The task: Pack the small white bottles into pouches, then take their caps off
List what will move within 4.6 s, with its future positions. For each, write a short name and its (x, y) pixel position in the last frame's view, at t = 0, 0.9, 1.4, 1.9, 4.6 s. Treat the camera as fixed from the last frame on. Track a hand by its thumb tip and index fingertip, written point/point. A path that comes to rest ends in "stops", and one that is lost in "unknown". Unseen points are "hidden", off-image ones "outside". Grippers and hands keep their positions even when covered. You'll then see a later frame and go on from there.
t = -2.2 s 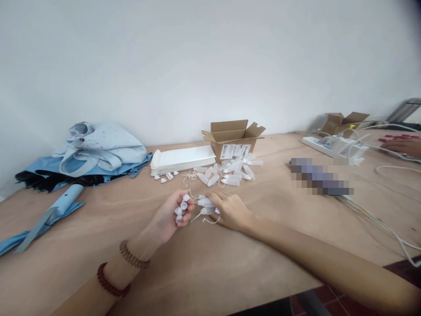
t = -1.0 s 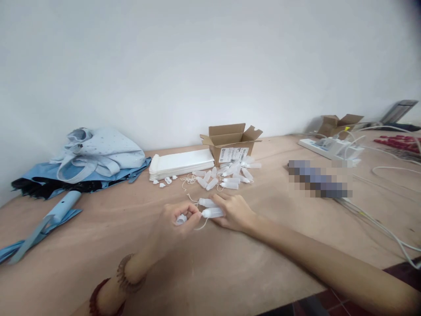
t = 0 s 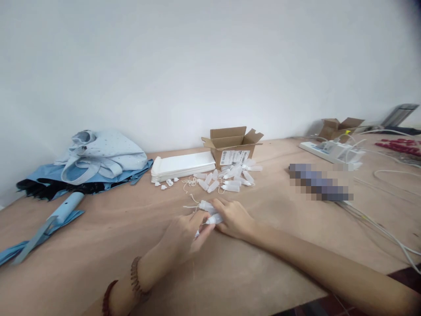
handful of white bottle caps: (197, 233) (192, 226) (193, 227) (191, 236) (164, 187)
left hand: (210, 226)/(208, 226) (215, 220)/(208, 239) (214, 220)/(205, 236) (206, 219)/(202, 238) (163, 198)/(156, 183)

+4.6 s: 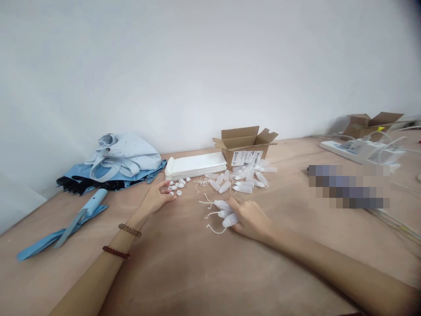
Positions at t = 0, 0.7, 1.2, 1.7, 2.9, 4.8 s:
handful of white cap tether rings: hidden hidden hidden hidden (208, 210) (197, 221)
left hand: (176, 196)/(170, 182) (181, 191)/(174, 182) (180, 191)/(174, 183) (177, 193)/(172, 184) (219, 207)/(213, 209) (205, 195)/(200, 209)
right hand: (233, 218)/(228, 210) (232, 218)/(228, 210) (233, 218)/(228, 209) (230, 213)/(227, 208) (222, 224)/(216, 216) (223, 230)/(227, 228)

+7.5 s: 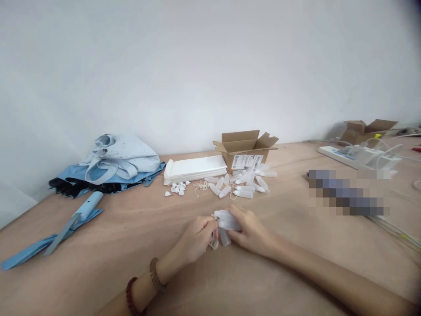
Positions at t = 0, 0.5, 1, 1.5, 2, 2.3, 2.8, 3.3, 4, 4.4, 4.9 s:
bunch of small white bottles: (226, 222) (222, 224) (218, 229) (214, 243) (214, 244) (214, 244) (216, 243) (219, 232) (218, 179) (220, 174) hidden
handful of white cap tether rings: (214, 242) (205, 234) (202, 215) (206, 186) (206, 191) (207, 189) (206, 184) stops
left hand: (217, 222)/(215, 240) (207, 209)/(203, 226) (199, 200)/(191, 216) (204, 180)/(204, 184) (201, 181)/(199, 185) (198, 199)/(199, 197) (197, 191)/(201, 192) (194, 194)/(201, 195) (208, 195)/(208, 196) (214, 199)/(211, 196) (214, 198)/(210, 196)
right hand: (232, 230)/(222, 219) (221, 239)/(217, 218) (226, 239)/(212, 225) (222, 249)/(208, 232) (221, 251)/(208, 232) (220, 250)/(207, 232) (222, 248)/(211, 232) (226, 236)/(215, 222) (222, 181)/(218, 174) (220, 177)/(219, 169) (230, 168)/(229, 171)

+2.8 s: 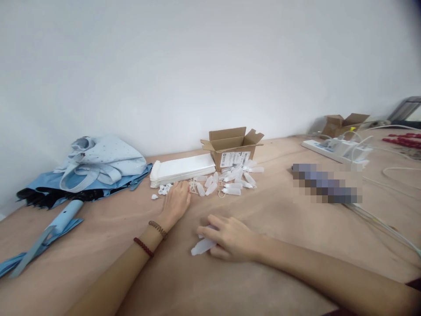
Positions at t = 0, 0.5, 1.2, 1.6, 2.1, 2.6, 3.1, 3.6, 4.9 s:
bunch of small white bottles: (204, 245) (207, 233) (206, 178) (208, 173) hidden hidden hidden hidden hidden
bunch of small white capped bottles: hidden hidden hidden hidden hidden hidden hidden (247, 173) (242, 180)
left hand: (185, 193)/(189, 193) (182, 196)/(188, 196) (196, 196)/(196, 197) (202, 199)/(199, 197) (202, 199)/(198, 197) (203, 198)/(197, 198) (203, 199)/(197, 198) (203, 198)/(197, 198) (197, 196)/(198, 198)
right hand: (210, 249)/(198, 234) (214, 236)/(202, 224) (210, 181)/(206, 174) (208, 176)/(206, 169) (217, 168)/(216, 170) (229, 193)/(230, 184) (235, 194)/(229, 190) (248, 177)/(250, 176) (248, 183)/(241, 179)

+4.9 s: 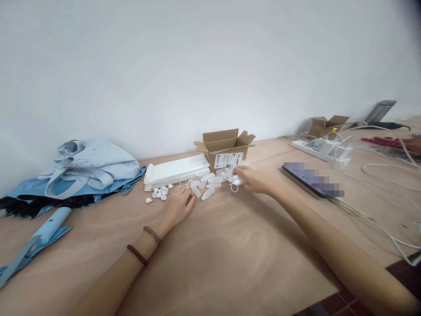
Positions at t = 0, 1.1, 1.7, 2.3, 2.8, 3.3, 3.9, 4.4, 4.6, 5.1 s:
bunch of small white capped bottles: (236, 180) (237, 169) (231, 174) (207, 207) (205, 212) (205, 214) stops
left hand: (192, 197)/(193, 200) (216, 176)/(215, 178) (214, 176)/(209, 184) (199, 220)/(201, 229) (198, 223)/(201, 219) (192, 224)/(195, 226) (194, 222)/(195, 225) (197, 225)/(196, 226) (197, 226)/(195, 227) (189, 223)/(185, 234)
right hand: (241, 182)/(235, 179) (236, 178)/(235, 174) (224, 186)/(223, 180) (203, 231)/(204, 210) (198, 231)/(201, 215) (205, 218)/(200, 208) stops

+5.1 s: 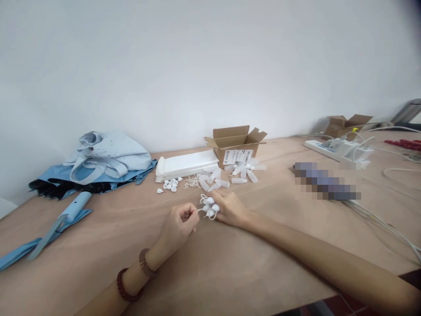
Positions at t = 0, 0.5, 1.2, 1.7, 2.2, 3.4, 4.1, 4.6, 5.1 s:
left hand: (199, 213)/(194, 223) (203, 207)/(201, 207) (202, 212)/(199, 208) (191, 205)/(189, 208) (198, 203)/(202, 205) (196, 214)/(195, 206) (202, 217)/(206, 209) (201, 219)/(198, 216) (203, 216)/(201, 213)

